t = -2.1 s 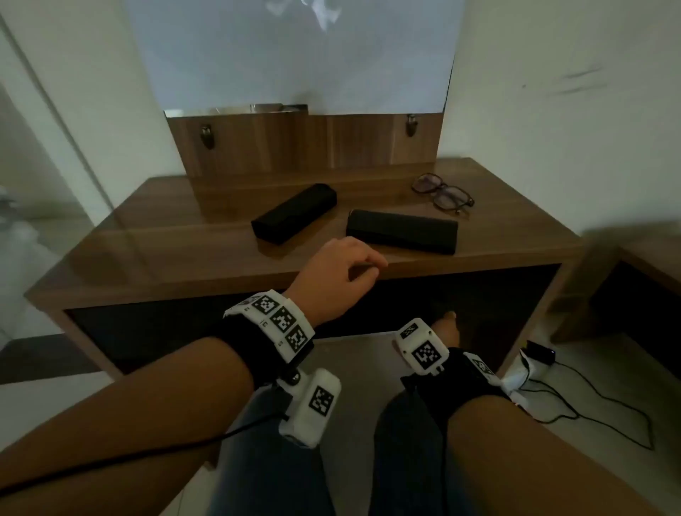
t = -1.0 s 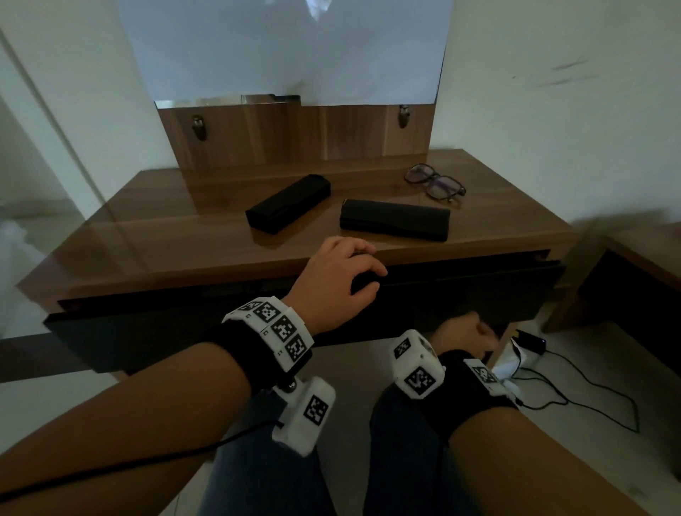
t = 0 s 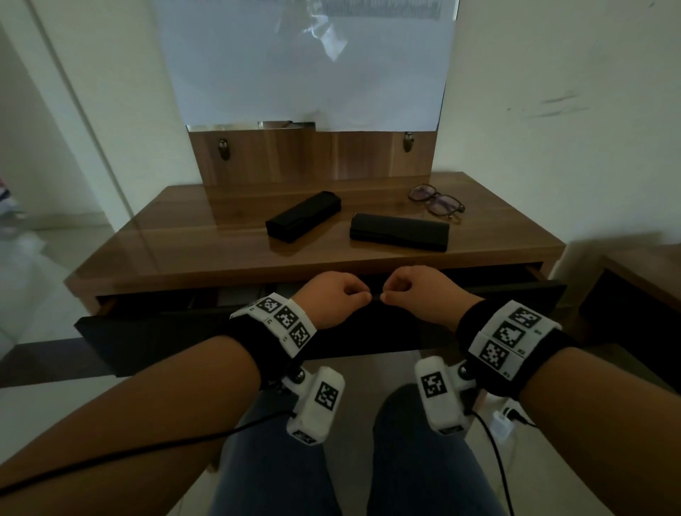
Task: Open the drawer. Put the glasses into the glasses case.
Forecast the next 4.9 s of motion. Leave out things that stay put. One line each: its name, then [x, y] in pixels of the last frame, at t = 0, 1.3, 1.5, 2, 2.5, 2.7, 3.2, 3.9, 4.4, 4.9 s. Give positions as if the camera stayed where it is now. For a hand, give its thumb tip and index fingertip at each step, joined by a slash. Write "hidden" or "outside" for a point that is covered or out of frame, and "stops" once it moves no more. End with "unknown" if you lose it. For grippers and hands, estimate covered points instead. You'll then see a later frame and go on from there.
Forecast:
wooden drawer with black front: [346, 332] [348, 362] [354, 355] [364, 336] stops
left hand: [370, 294]/[371, 292] [374, 312]/[362, 333] [380, 296]/[372, 306] [378, 222]/[378, 203] [373, 231]/[380, 210] [375, 231]/[380, 211] [379, 228]/[379, 213] [359, 197]/[363, 194] [368, 201]/[371, 199] [368, 203]/[370, 200]
right hand: [379, 296]/[382, 293] [387, 313]/[401, 324] [387, 288]/[393, 298] [408, 242]/[408, 210] [413, 245]/[399, 218] [413, 244]/[397, 218] [416, 248]/[396, 217] [423, 166]/[424, 177] [443, 184]/[447, 191] [443, 193]/[446, 197]

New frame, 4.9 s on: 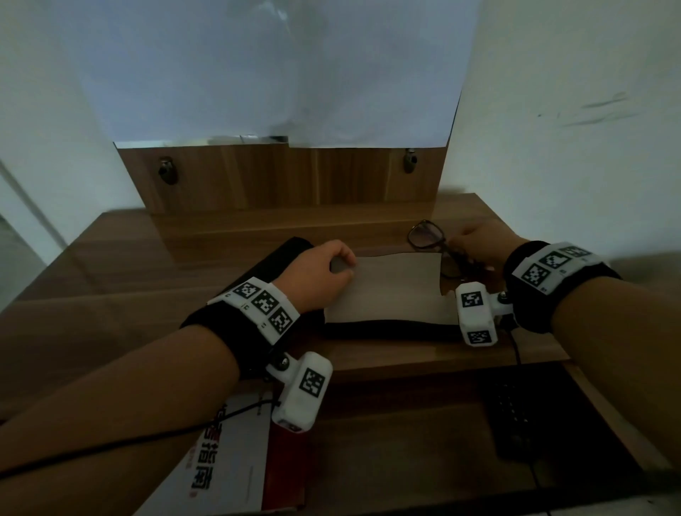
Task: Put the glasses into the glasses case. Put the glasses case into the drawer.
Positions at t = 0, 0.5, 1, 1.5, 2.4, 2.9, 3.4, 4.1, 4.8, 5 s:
wooden drawer with black front: [340, 460] [340, 460] [340, 460] [340, 460] [340, 460] [340, 460] [340, 460] [340, 460] [346, 484] [347, 486]
dark-framed glasses: [442, 248] [443, 251] [427, 236] [391, 299] [388, 317] hidden hidden hidden hidden hidden
black glasses case: [388, 299] [389, 299] [391, 300] [391, 310] [391, 324] [386, 326] [387, 343] [408, 433] [404, 437] [412, 436]
left hand: [352, 266]/[355, 260] [350, 267]/[355, 263] [346, 261]/[355, 263] [330, 245]/[341, 242] [355, 291]/[360, 274] [351, 336]/[355, 310] [352, 357]/[354, 325] [337, 415]/[347, 398] [346, 473]/outside [342, 482]/outside
right hand: [453, 244]/[457, 254] [445, 247]/[453, 257] [429, 229]/[433, 235] [391, 288]/[394, 288] [396, 300]/[391, 272] [411, 351]/[408, 304] [419, 362]/[412, 316] [440, 436]/[442, 428] [419, 424]/[466, 446] [423, 449]/[458, 463]

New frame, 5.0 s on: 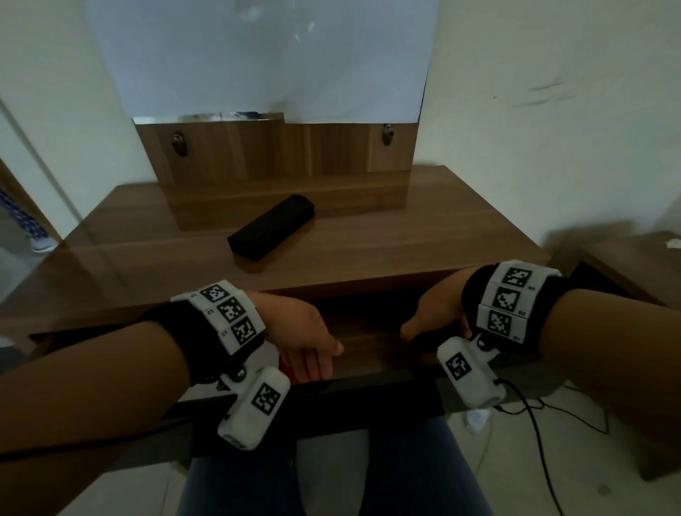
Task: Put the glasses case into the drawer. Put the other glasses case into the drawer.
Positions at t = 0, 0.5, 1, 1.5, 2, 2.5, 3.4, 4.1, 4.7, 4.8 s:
wooden drawer with black front: [346, 381] [328, 406] stops
black glasses case: [394, 319] [409, 334] [416, 347] [422, 356] stops
black glasses case: [271, 227] [271, 227] [271, 227] [279, 222] [275, 225] [306, 228] [355, 265] [356, 380] stops
left hand: [342, 351]/[328, 379] [361, 364]/[357, 385] [351, 301]/[359, 302] [291, 242]/[277, 211] [280, 241]/[253, 222] [296, 245]/[284, 218] [317, 215]/[331, 238] [333, 261]/[345, 265] [341, 293]/[354, 295] [342, 294]/[354, 295]
right hand: [403, 331]/[429, 343] [408, 366]/[439, 363] [410, 363]/[445, 359] [339, 261]/[351, 278] [334, 234]/[338, 239] [345, 210]/[354, 218] [366, 215]/[365, 216] [345, 323]/[339, 312] [347, 334]/[345, 335] [348, 330]/[344, 329]

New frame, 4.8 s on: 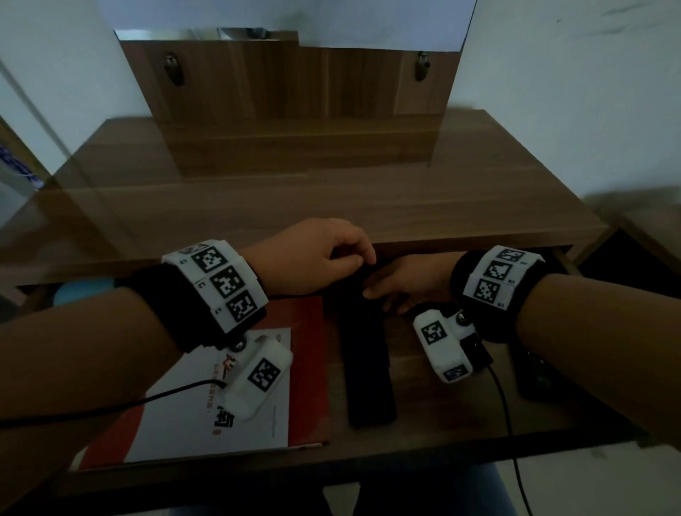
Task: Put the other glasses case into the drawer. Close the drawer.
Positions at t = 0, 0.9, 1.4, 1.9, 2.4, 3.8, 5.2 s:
wooden drawer with black front: [335, 404] [349, 462] [342, 501] [343, 451] [334, 384] [327, 327] [329, 294]
left hand: [363, 260]/[376, 262] [406, 451]/[415, 425] [401, 483]/[415, 447] [389, 432]/[401, 402] [373, 354]/[381, 328] [345, 292]/[342, 238] [352, 247]/[341, 242]
right hand: [365, 298]/[360, 295] [377, 295]/[366, 289] [377, 349]/[366, 344] [386, 339]/[367, 336] [373, 282]/[389, 289] [360, 295]/[372, 236] [359, 242]/[375, 230]

